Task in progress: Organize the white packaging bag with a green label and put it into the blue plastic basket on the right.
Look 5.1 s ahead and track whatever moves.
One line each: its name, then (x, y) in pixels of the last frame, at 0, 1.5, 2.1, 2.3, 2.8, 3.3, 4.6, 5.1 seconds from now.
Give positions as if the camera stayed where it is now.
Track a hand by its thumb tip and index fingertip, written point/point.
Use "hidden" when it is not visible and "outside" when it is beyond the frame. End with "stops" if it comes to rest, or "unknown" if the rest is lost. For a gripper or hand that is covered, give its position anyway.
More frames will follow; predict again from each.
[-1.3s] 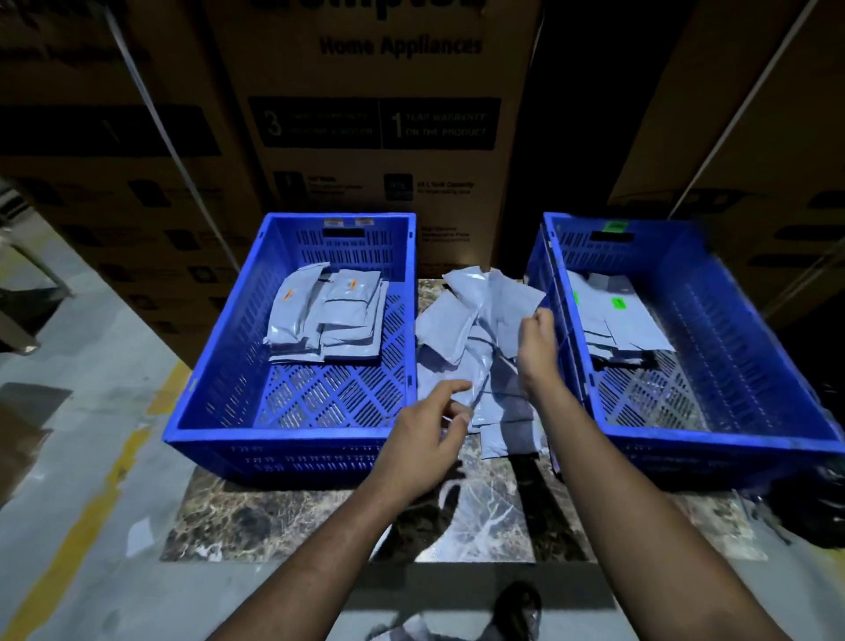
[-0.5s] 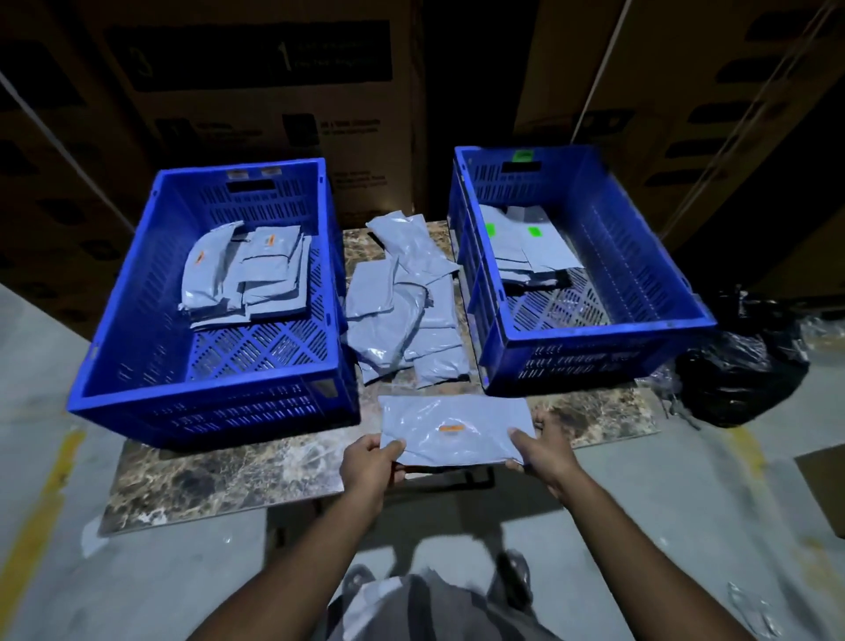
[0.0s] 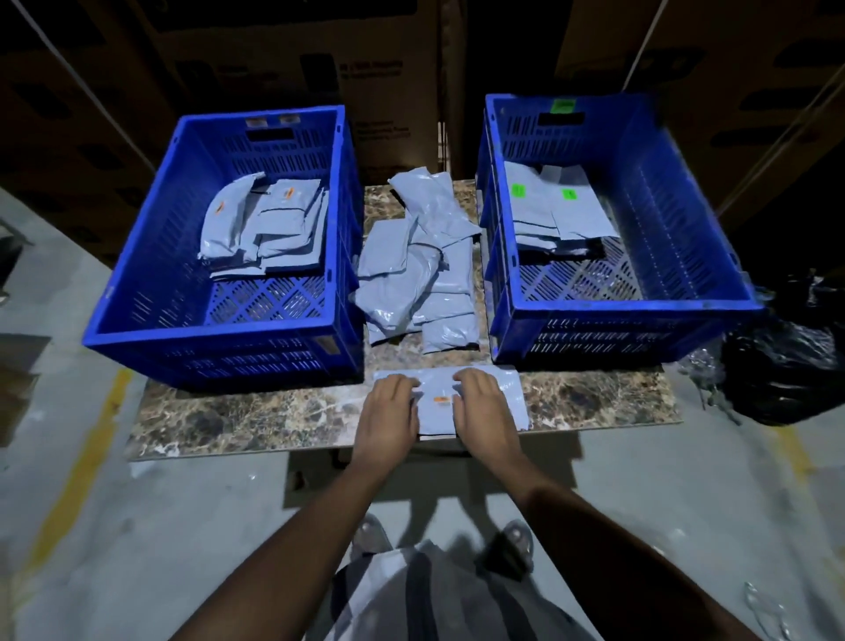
long white bag with orange label: (446, 400) (446, 404) (440, 406) (446, 413) (467, 397) (379, 305) (227, 206) (228, 209)
left hand: (412, 403)/(415, 387) (419, 409)/(408, 376) (406, 415)/(369, 399) (404, 421)/(390, 404) (429, 379)/(416, 343) (297, 206)/(270, 185) (172, 234)/(163, 199) (209, 229)/(203, 207)
right hand: (458, 400)/(456, 380) (451, 417)/(454, 379) (489, 409)/(507, 375) (490, 418)/(512, 376) (488, 392)/(495, 343) (404, 318)/(405, 243) (218, 211)/(246, 167) (335, 158)/(333, 141)

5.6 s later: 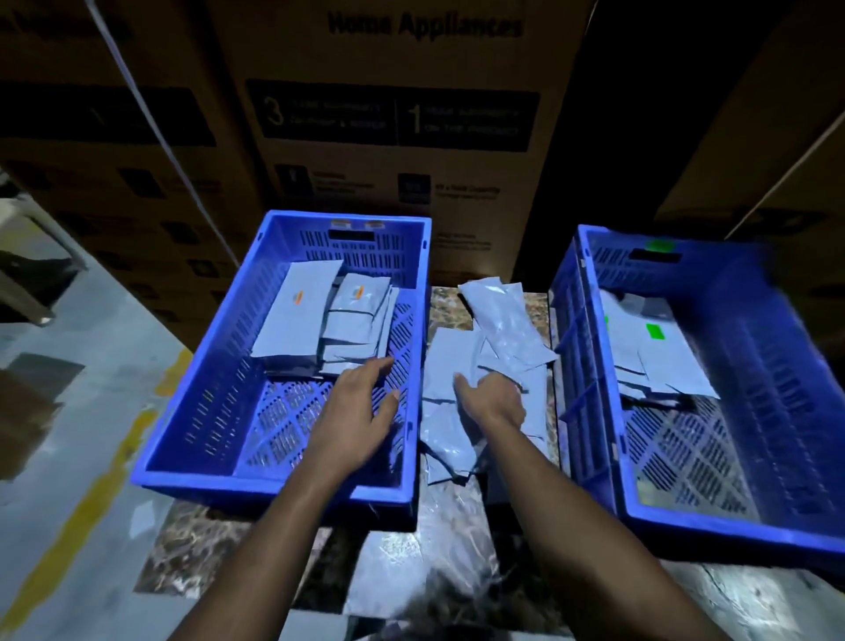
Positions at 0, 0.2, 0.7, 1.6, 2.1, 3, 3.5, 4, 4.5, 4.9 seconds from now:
small white bag with orange label: (452, 362) (454, 362) (484, 463) (521, 594) (517, 592) (507, 573) (509, 583) (516, 590) (498, 563) (416, 450)
left hand: (393, 390)/(390, 357) (393, 397)/(390, 362) (394, 467)/(431, 484) (501, 598)/(512, 569) (507, 608)/(506, 550) (488, 621)/(479, 562) (482, 609)/(475, 570) (498, 611)/(486, 607) (474, 580)/(473, 539) (342, 431)/(360, 416)
right hand: (458, 373)/(473, 399) (471, 366)/(474, 374) (565, 549)/(545, 513) (541, 609)/(535, 565) (535, 611)/(536, 561) (512, 614)/(517, 555) (560, 622)/(578, 601) outside/(550, 629) outside/(520, 592) (389, 550)/(435, 447)

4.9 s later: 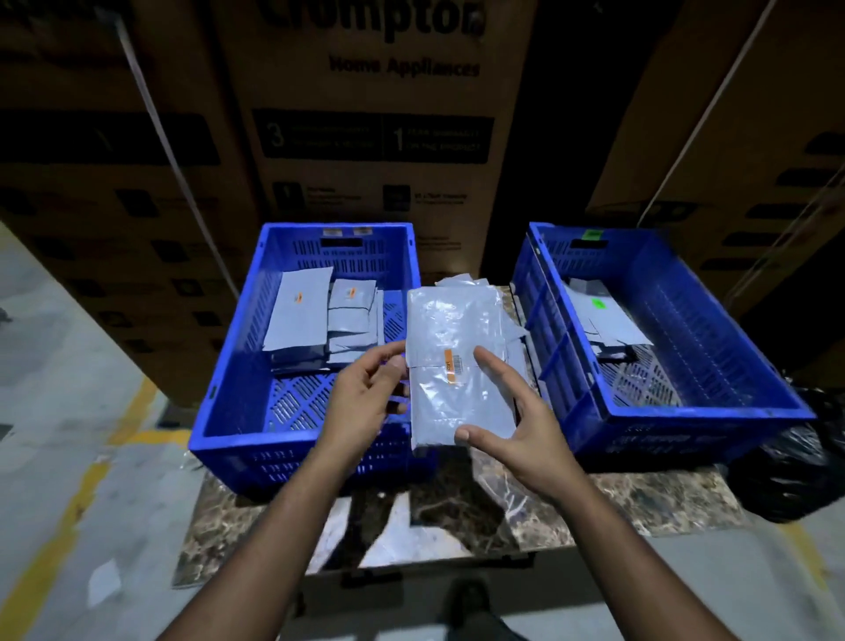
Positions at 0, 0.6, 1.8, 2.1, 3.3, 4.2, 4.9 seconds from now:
small white bag with orange label: (457, 365) (360, 280) (351, 298) stops
glossy white bag with orange label: hidden hidden (467, 378) (479, 378) (513, 506) (508, 509) (520, 508)
left hand: (397, 358)/(409, 346) (280, 333)/(268, 312) (389, 343)/(390, 321) (394, 348)/(400, 328) (496, 504)/(492, 477) (496, 511)/(485, 472) (512, 521)/(510, 482)
right hand: (455, 431)/(475, 354) (349, 299)/(369, 268) (468, 377)/(497, 361) (479, 371)/(500, 357) (524, 506)/(518, 477) (520, 513)/(518, 478) (539, 522)/(537, 483)

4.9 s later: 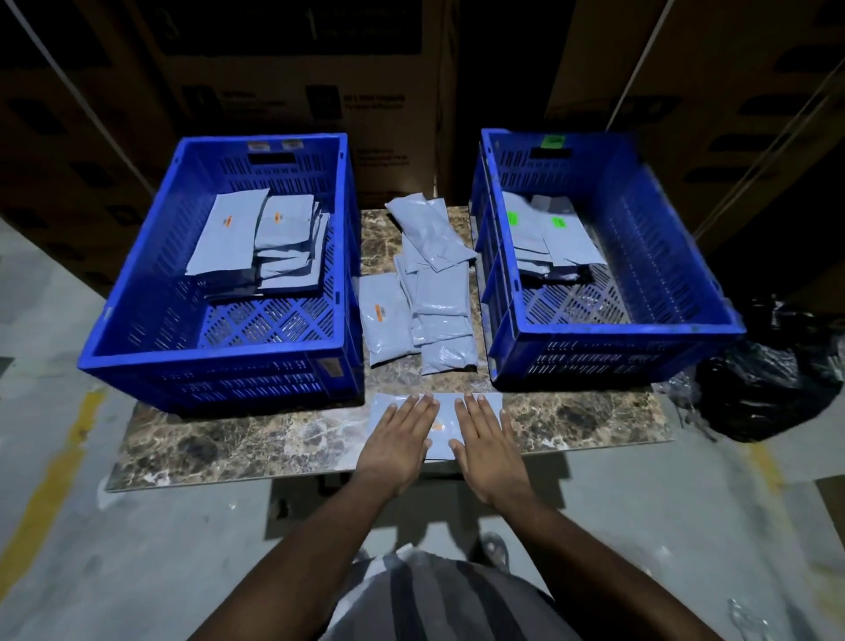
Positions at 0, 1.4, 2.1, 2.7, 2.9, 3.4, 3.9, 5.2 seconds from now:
glossy white bag with orange label: (440, 426) (456, 402) (399, 288) (255, 182) (218, 207) (225, 222) stops
white bag with green label: (430, 231) (430, 231) (430, 231) (430, 231) (430, 231) (430, 231) (431, 234) (464, 341)
left hand: (428, 438)/(433, 403) (460, 420)/(445, 396) (383, 298)/(374, 284) (167, 259)/(157, 236) (173, 261)/(164, 236) (173, 262)/(168, 240) (300, 270)/(299, 245) (387, 339)/(400, 353)
right hand: (454, 438)/(462, 403) (464, 457)/(469, 419) (422, 337)/(426, 267) (240, 204)/(263, 159) (205, 214)/(239, 179) (225, 195)/(239, 168) (424, 279)/(443, 271) (491, 325)/(525, 312)

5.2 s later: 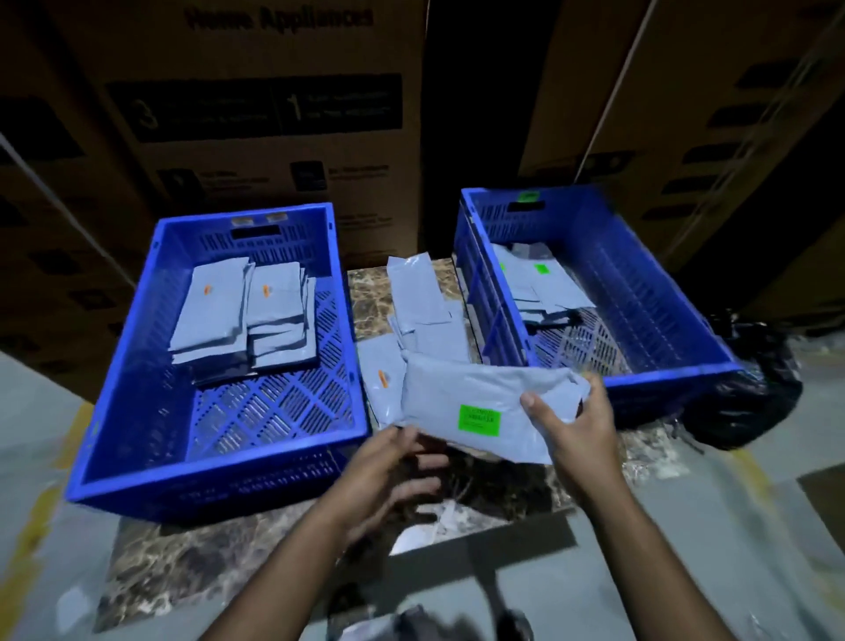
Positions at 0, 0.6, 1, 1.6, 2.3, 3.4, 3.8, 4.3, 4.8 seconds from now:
white bag with green label: (486, 408) (450, 483) (450, 484) (451, 490) (459, 491) (469, 487) (486, 448) (474, 419) (574, 308)
left hand: (421, 427)/(432, 436) (411, 490)/(387, 493) (430, 496)/(407, 455) (431, 503)/(412, 461) (435, 506)/(413, 468) (429, 495)/(410, 494) (453, 415)/(435, 396) (445, 413)/(434, 401) (493, 328)/(500, 325)
right hand: (523, 398)/(555, 383) (511, 492)/(517, 455) (455, 482)/(452, 451) (456, 486)/(451, 451) (468, 501)/(465, 460) (493, 511)/(489, 490) (507, 466)/(520, 413) (486, 447)/(513, 387) (578, 330)/(598, 279)

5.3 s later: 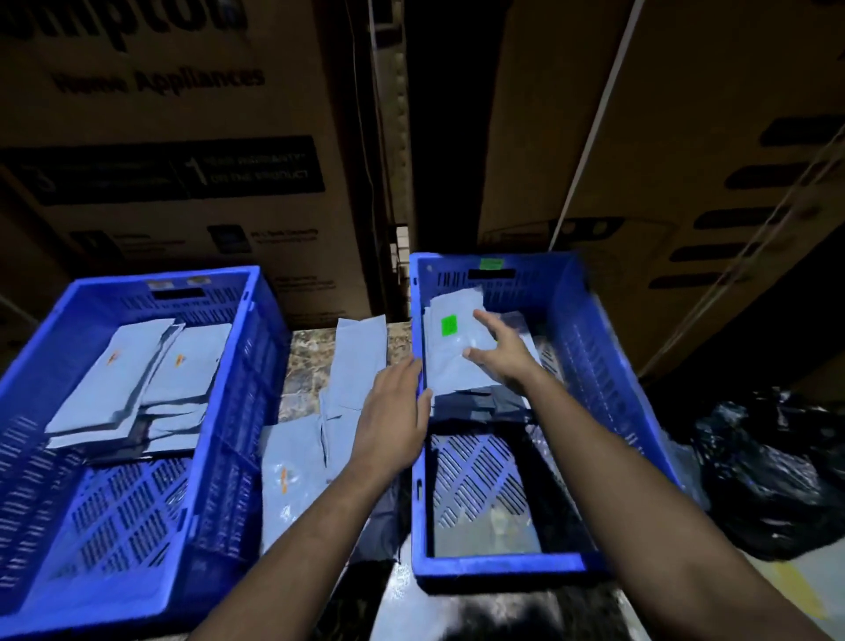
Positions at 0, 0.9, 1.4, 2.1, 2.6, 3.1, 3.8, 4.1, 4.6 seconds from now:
short white bag with orange label: (292, 478) (286, 484) (283, 487) (291, 468) outside outside stops
left hand: (426, 389)/(418, 359) (295, 440)/(296, 403) (153, 530)/(171, 489) (127, 593)/(145, 564) outside outside/(332, 607) outside/(330, 599) stops
right hand: (466, 354)/(477, 318) (378, 401)/(382, 373) (286, 539)/(288, 524) (293, 564)/(281, 548) outside outside/(373, 602) outside/(371, 606) stops

